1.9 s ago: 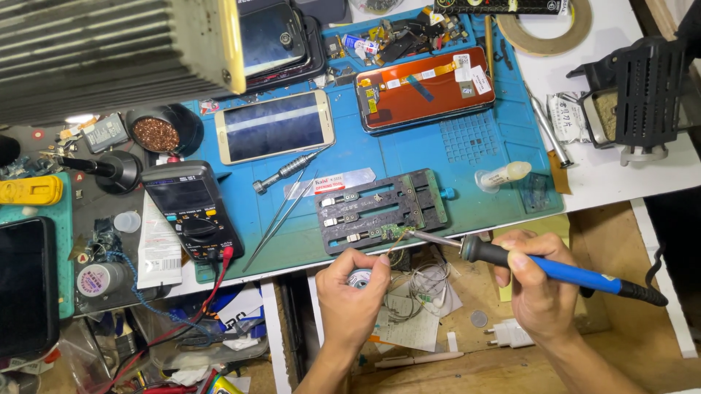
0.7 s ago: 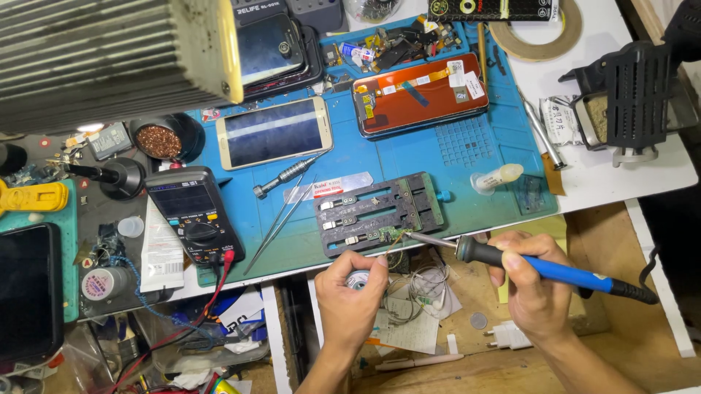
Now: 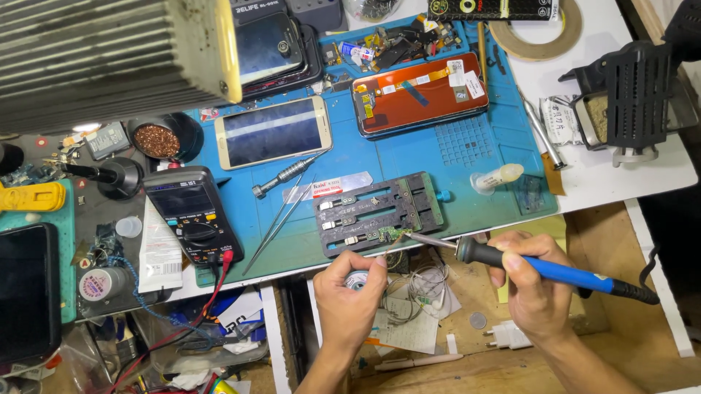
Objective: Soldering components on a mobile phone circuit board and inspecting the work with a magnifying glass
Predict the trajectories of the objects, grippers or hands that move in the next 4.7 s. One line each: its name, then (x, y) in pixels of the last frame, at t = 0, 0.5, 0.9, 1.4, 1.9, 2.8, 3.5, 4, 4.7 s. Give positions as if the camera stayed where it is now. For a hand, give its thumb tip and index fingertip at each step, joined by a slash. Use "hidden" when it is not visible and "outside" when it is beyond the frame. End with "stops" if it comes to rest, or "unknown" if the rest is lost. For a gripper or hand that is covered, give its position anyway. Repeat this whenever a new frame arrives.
blue-handled soldering iron: (526, 264) (526, 264) (525, 264) (533, 264) (529, 262) (531, 261) (540, 268) (538, 263) (525, 258)
small spool of desoldering wick: (356, 281) (356, 281) (356, 281) (363, 282) (362, 282) (366, 284) stops
left hand: (380, 259)/(378, 278) (380, 259)/(376, 280) (378, 258)/(375, 278) (386, 261)/(385, 277) (386, 260)/(384, 276) (390, 263)/(385, 276) (397, 269)/(391, 280) (399, 269)/(394, 280) (395, 264)/(391, 277)
right hand: (510, 257)/(504, 262) (510, 258)/(504, 260) (508, 258)/(505, 261) (516, 256)/(512, 259) (517, 255)/(513, 256) (521, 258)/(517, 257) (532, 266)/(528, 261) (529, 260)/(523, 258) (514, 255)/(511, 253)

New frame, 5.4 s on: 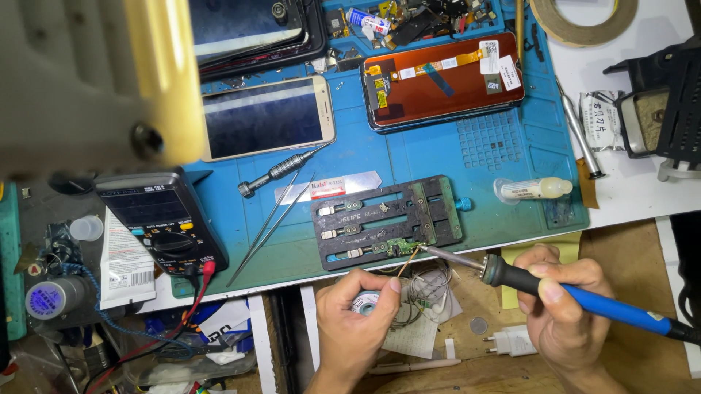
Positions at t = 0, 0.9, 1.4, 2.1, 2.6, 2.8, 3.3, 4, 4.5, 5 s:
small spool of desoldering wick: (367, 303) (370, 304) (368, 305) (368, 304) (365, 305) (374, 306) (376, 315) stops
left hand: (395, 281)/(392, 295) (400, 282)/(395, 297) (396, 283)/(392, 298) (394, 283)/(392, 297) (395, 282)/(392, 297) (403, 285)/(400, 299) (406, 303)/(396, 318) stops

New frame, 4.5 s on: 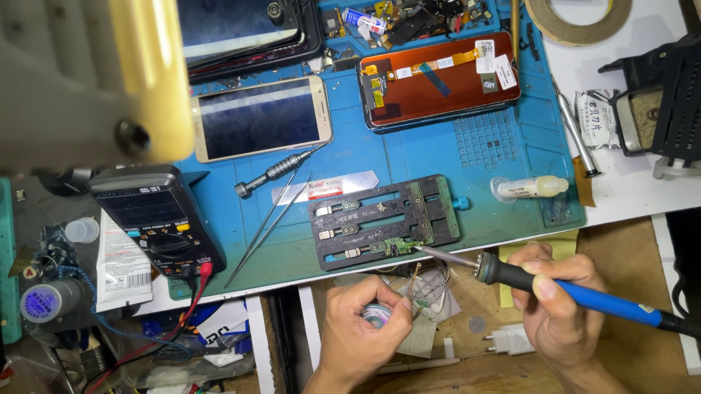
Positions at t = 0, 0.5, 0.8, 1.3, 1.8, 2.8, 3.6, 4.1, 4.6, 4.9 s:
blue-handled soldering iron: (555, 287) (559, 289) (558, 288) (557, 289) (557, 290) (627, 311) outside outside outside outside
small spool of desoldering wick: (376, 315) (375, 315) (375, 315) (374, 316) (375, 315) (380, 322) hidden hidden hidden (276, 284)
left hand: (408, 302)/(396, 318) (407, 302)/(397, 318) (407, 301)/(397, 318) (408, 301)/(396, 317) (408, 302)/(397, 317) (416, 311)/(405, 325) (291, 266)/(292, 263) (355, 341)/(358, 360) outside (301, 278)/(293, 270)
right hand: (541, 282)/(534, 280) (544, 284)/(537, 280) (544, 282)/(537, 281) (541, 283)/(535, 281) (540, 283)/(534, 280) (594, 291)/(586, 284) (664, 284)/(651, 280) outside/(689, 279) outside/(696, 281) outside/(697, 283)

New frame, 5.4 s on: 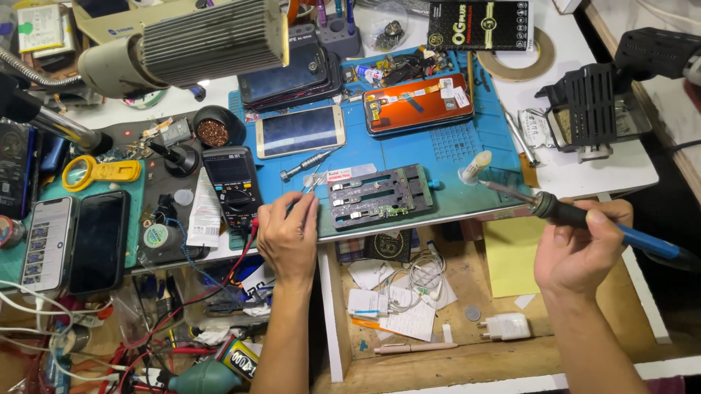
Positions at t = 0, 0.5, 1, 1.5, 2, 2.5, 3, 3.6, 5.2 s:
blue-handled soldering iron: (605, 225) (623, 228) outside outside outside outside outside outside hidden
left hand: (316, 200)/(309, 195) (356, 225)/(363, 218) (441, 276)/(448, 280) (430, 272)/(441, 274) (424, 270)/(437, 272) (427, 269)/(439, 269) (408, 255)/(421, 243) (400, 255)/(419, 242) (59, 381)/(68, 360)
right hand: (596, 216)/(589, 223) (615, 218)/(609, 221) outside outside outside (665, 164)/(679, 170) (486, 201)/(488, 196) (461, 202)/(465, 170) unknown

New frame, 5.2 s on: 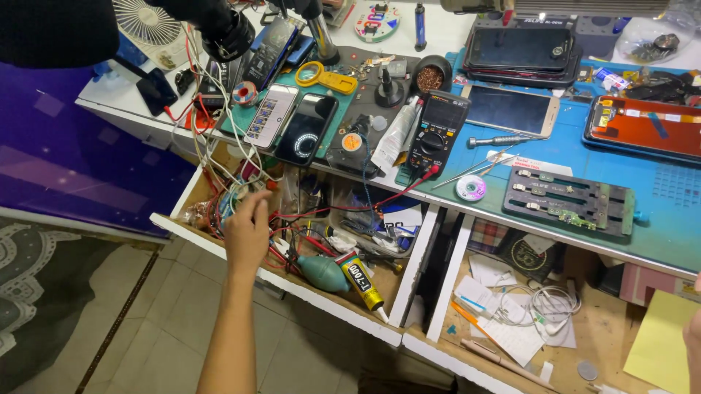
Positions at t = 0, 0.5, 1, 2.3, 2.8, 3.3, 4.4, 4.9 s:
left hand: (264, 206)/(272, 196) (241, 223)/(235, 224) (247, 220)/(243, 253) (279, 221)/(272, 232) (274, 223)/(280, 218) (288, 228)/(281, 232) unknown

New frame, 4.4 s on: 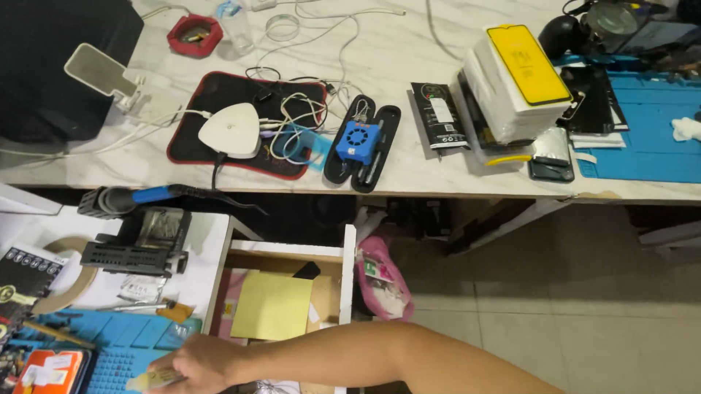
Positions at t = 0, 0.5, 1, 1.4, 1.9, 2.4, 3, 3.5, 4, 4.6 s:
yellowish flux syringe: (156, 380) (160, 370) (151, 363) (175, 332) hidden hidden hidden (175, 339) (171, 345) (182, 343)
right hand: (159, 393)/(156, 378) (162, 384)/(183, 383) (140, 384)/(155, 382) (166, 349)/(185, 352) (201, 291)/(214, 292) (225, 271)/(232, 276) (193, 301)/(205, 303) (164, 357)/(182, 361) (159, 364)/(182, 367) (167, 357)/(187, 366)

